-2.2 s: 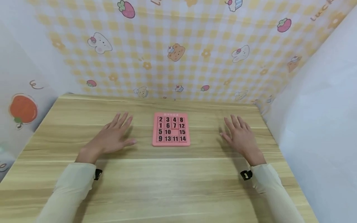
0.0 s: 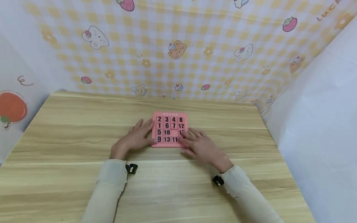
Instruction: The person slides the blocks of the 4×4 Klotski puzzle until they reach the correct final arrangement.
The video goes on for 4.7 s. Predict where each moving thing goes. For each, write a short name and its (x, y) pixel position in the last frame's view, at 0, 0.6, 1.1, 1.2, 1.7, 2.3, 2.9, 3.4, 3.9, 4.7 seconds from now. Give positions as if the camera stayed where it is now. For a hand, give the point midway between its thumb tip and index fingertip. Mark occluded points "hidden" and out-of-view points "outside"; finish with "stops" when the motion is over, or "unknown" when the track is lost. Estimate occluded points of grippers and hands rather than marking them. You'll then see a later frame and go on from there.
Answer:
pink number 11 tile: (175, 140) (175, 140) (174, 140) (174, 139) (174, 139) (174, 138) (174, 136) (175, 134) stops

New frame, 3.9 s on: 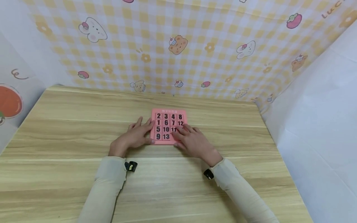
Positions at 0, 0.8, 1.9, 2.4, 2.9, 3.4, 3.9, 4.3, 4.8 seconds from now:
pink number 14 tile: hidden (181, 137) (181, 137) (181, 137) (179, 137) (177, 137) (175, 137) stops
right hand: (171, 139) (175, 137) (181, 144) (180, 145) (179, 145) (176, 145) (174, 145) (172, 145) (180, 136)

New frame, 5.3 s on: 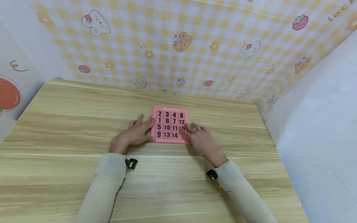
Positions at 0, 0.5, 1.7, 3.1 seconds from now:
right hand: (181, 133) (181, 134) (181, 136) (180, 140)

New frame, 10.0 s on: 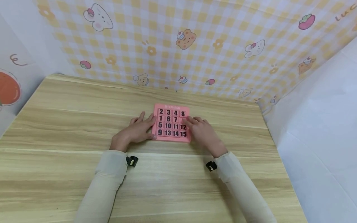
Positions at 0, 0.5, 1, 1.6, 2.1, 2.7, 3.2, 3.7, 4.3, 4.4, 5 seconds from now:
pink number 8 tile: (183, 113) (183, 114) (183, 114) (183, 114) (183, 115) (183, 117) (183, 118) stops

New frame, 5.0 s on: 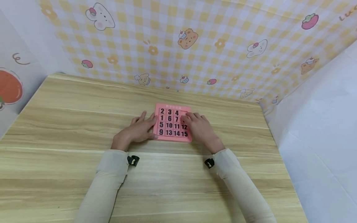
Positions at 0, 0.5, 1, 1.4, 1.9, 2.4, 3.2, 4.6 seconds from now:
pink number 4 tile: (177, 113) (177, 113) (177, 113) (178, 113) (179, 113) (181, 114) (184, 113) (184, 113)
right hand: (183, 121) (176, 118) (175, 118) (175, 118) (177, 118) (179, 118) (182, 119) (182, 119)

